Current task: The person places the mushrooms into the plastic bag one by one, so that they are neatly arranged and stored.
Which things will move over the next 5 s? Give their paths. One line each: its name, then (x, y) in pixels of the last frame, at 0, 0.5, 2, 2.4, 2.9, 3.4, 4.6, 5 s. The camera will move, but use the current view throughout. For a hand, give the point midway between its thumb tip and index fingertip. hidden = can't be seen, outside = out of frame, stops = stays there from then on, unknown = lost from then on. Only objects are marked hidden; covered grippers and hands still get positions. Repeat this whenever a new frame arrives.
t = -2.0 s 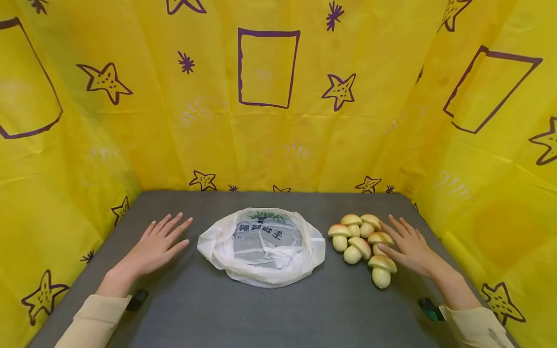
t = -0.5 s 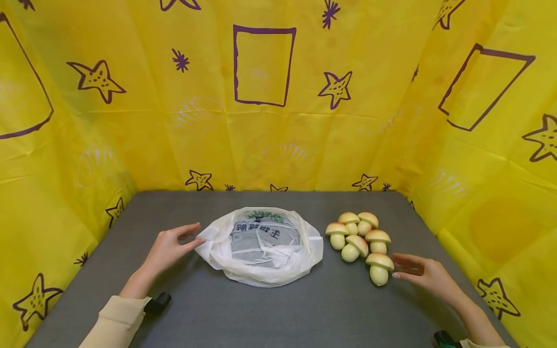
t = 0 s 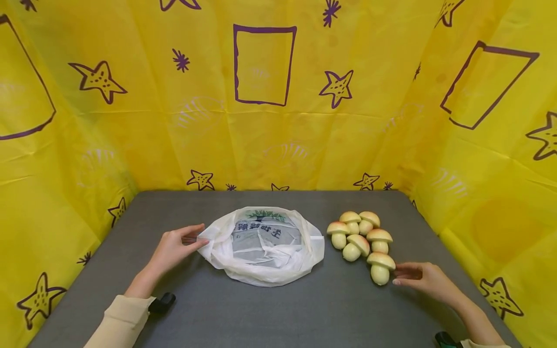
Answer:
cream toy mushroom with orange-tinted cap: (380, 267) (376, 267) (367, 269) (367, 269) (370, 268) (373, 263) (362, 249) (353, 243)
right hand: (393, 277) (388, 275) (373, 279) (374, 279) (377, 277) (379, 271) (366, 257) (357, 254)

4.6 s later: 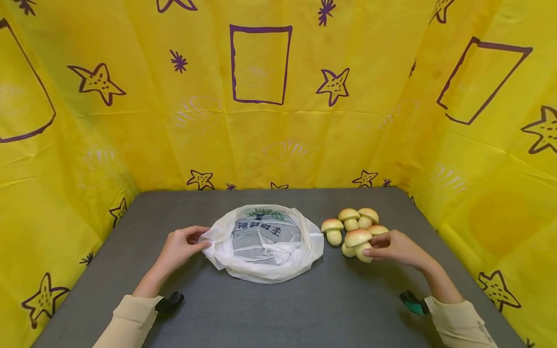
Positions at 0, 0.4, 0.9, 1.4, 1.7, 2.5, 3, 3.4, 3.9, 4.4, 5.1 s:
cream toy mushroom with orange-tinted cap: (360, 245) (351, 239) (339, 235) (327, 231) (319, 230) (303, 225) (292, 223) (281, 221) (268, 219) (259, 217) (250, 216)
right hand: (365, 253) (356, 250) (347, 245) (329, 241) (321, 240) (304, 233) (292, 231) (280, 229) (267, 227) (257, 226) (248, 225)

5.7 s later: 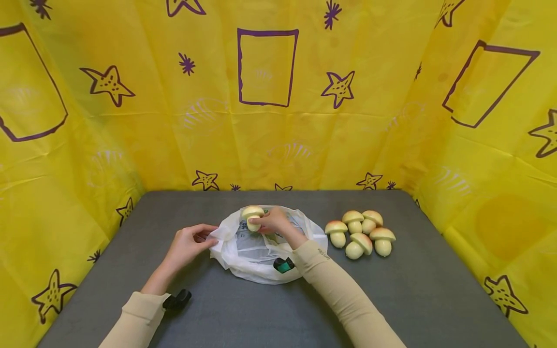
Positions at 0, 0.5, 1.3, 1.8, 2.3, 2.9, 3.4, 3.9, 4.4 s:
right hand: (250, 225) (250, 226) (248, 230) (247, 231) (248, 230) (253, 230) (265, 222) (285, 216) (307, 211)

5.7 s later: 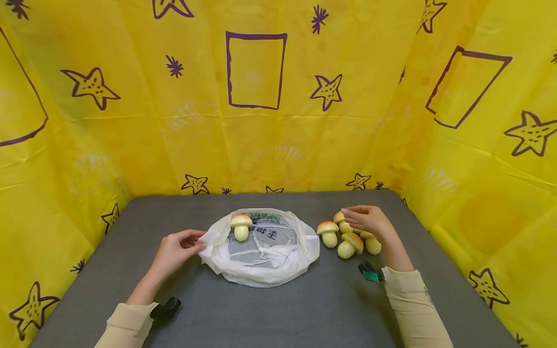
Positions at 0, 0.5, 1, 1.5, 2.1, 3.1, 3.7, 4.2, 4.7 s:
right hand: (344, 211) (357, 214) (368, 219) (379, 226) (387, 237) (381, 248) stops

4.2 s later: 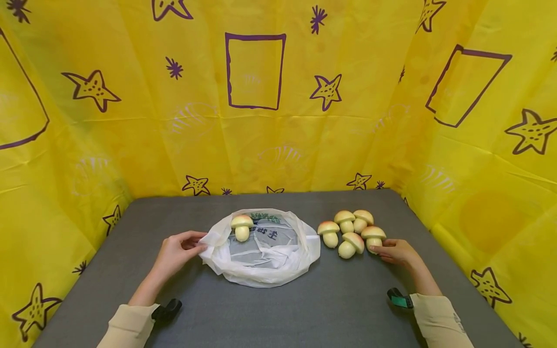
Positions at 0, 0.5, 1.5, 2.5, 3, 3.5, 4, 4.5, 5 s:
cream toy mushroom with orange-tinted cap: (373, 239) (373, 239) (378, 237) (374, 230) (368, 227) (361, 224) (353, 223) (339, 221) (325, 219)
right hand: (378, 247) (378, 248) (380, 246) (373, 240) (368, 237) (360, 234) (352, 233) (337, 231) (325, 233)

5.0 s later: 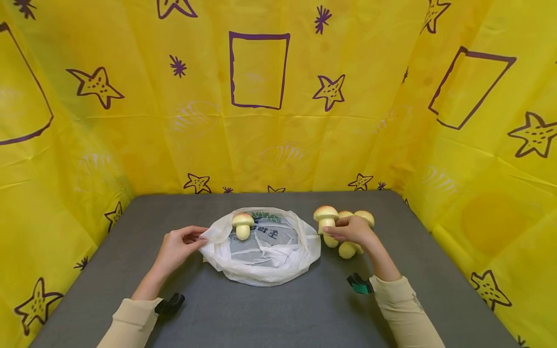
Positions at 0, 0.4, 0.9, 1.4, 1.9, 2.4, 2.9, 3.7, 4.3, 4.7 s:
cream toy mushroom with orange-tinted cap: (326, 219) (317, 218) (307, 214) (298, 212) (290, 212) (283, 213) (277, 213) (268, 218) (266, 221) (265, 223)
right hand: (326, 233) (316, 228) (306, 225) (297, 223) (290, 222) (281, 222) (275, 223) (266, 229) (264, 231) (263, 233)

